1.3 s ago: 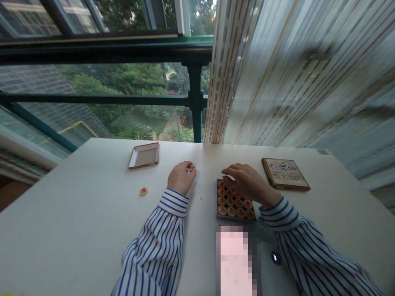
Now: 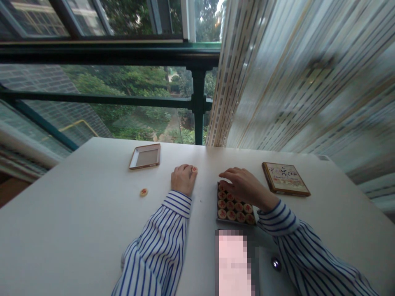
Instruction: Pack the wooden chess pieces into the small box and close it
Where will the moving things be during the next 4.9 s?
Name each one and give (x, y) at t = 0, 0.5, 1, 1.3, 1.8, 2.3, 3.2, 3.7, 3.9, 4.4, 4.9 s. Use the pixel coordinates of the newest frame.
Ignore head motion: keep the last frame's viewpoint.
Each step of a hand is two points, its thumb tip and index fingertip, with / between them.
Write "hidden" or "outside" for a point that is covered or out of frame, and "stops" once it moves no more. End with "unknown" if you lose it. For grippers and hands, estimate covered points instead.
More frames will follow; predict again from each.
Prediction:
round wooden chess piece with red character: (194, 169) (201, 168) (216, 171) (221, 174) (228, 178) (231, 180) (233, 183) (234, 184) (238, 185) (240, 187) (240, 188)
left hand: (195, 171)/(194, 168) (202, 171)/(200, 165) (217, 175)/(216, 167) (222, 178)/(220, 169) (229, 185)/(228, 174) (233, 186)/(231, 176) (232, 183)/(231, 181) (229, 183)/(230, 181) (222, 181)/(224, 179) (218, 184)/(219, 181) (217, 185)/(218, 182)
right hand: (222, 182)/(219, 177) (228, 183)/(224, 179) (232, 184)/(228, 179) (235, 183)/(230, 180) (235, 179)/(230, 177) (236, 181)/(231, 179) (236, 189)/(231, 182) (238, 189)/(234, 185) (241, 188)/(236, 185) (243, 190)/(240, 188) (241, 190)/(241, 190)

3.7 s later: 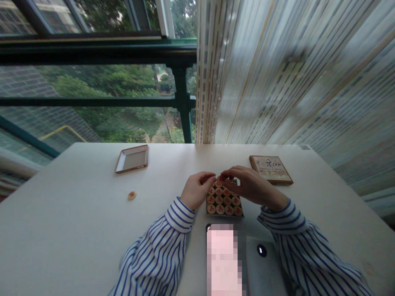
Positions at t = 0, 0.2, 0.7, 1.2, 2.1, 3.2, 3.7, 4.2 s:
round wooden chess piece with red character: (220, 178) (224, 179) (228, 181) stops
left hand: (216, 178)/(217, 176) (210, 177)/(211, 175) (207, 180)/(208, 177) stops
right hand: (223, 183)/(220, 179) (227, 182)/(223, 179) (230, 184)/(227, 182) (228, 184)/(229, 185) (230, 185)/(228, 185) (228, 185)/(227, 185) (229, 183)/(229, 183) (236, 175)/(233, 176)

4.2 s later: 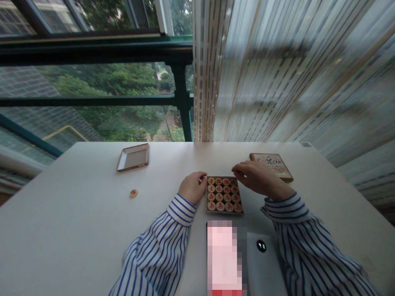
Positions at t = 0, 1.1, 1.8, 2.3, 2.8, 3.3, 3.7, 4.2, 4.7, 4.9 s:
left hand: (206, 178)/(207, 175) (186, 192)/(187, 185) (159, 198)/(160, 191) (139, 202)/(141, 194) (134, 198)/(129, 189) (135, 196)/(132, 188) (136, 195)/(134, 187) stops
right hand: (236, 172)/(233, 173) (223, 176)/(219, 175) (196, 179)/(193, 179) (176, 186)/(175, 186) (162, 193)/(162, 190) (154, 194)/(154, 190) (152, 195)/(152, 191) (153, 196)/(152, 192) (155, 196)/(155, 191) (158, 195)/(157, 190)

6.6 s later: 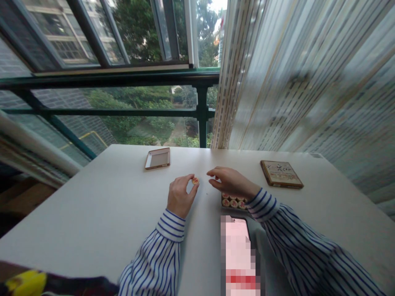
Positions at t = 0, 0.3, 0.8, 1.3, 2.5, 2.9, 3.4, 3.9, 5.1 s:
round wooden chess piece with red character: (195, 180) (203, 178) (214, 177) (224, 175) (244, 172) stops
left hand: (197, 183)/(195, 176) (204, 181)/(201, 173) (215, 180)/(213, 171) (226, 179)/(224, 170) (245, 177)/(244, 168) (244, 172)/(241, 171) (242, 172)/(242, 174) stops
right hand: (210, 180)/(207, 176) (217, 178)/(213, 173) (229, 175)/(225, 170) (238, 175)/(234, 173) (246, 171)/(241, 171) (247, 171)/(241, 170) (243, 175)/(240, 173) (244, 172)/(240, 174) (245, 178)/(240, 173)

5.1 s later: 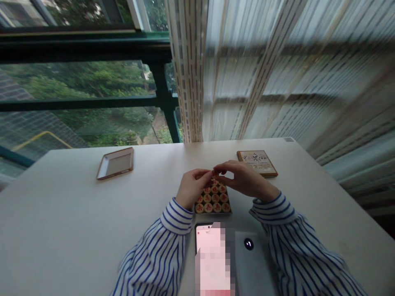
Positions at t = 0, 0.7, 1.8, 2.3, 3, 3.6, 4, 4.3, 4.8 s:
round wooden chess piece with red character: (215, 173) (221, 175) (222, 179) stops
left hand: (215, 172)/(215, 173) (196, 172)/(196, 172) (195, 177)/(197, 181) stops
right hand: (217, 179)/(212, 173) (222, 177)/(220, 175) (222, 182)/(221, 181) stops

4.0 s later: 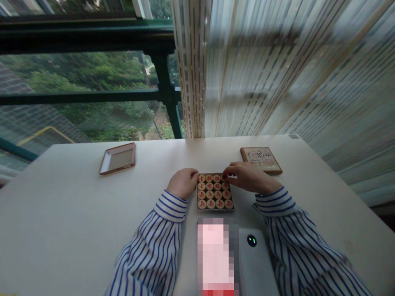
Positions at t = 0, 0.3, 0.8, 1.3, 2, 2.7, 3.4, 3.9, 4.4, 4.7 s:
left hand: (198, 174)/(200, 176) (199, 174)/(200, 176) (199, 174)/(200, 177) (198, 174)/(200, 176) (198, 174)/(199, 171) (190, 183)/(193, 179) (195, 194)/(198, 186) stops
right hand: (227, 179)/(224, 177) (227, 179)/(224, 178) (228, 179)/(224, 178) (228, 178)/(224, 178) (230, 178)/(226, 176) (231, 187)/(227, 182) stops

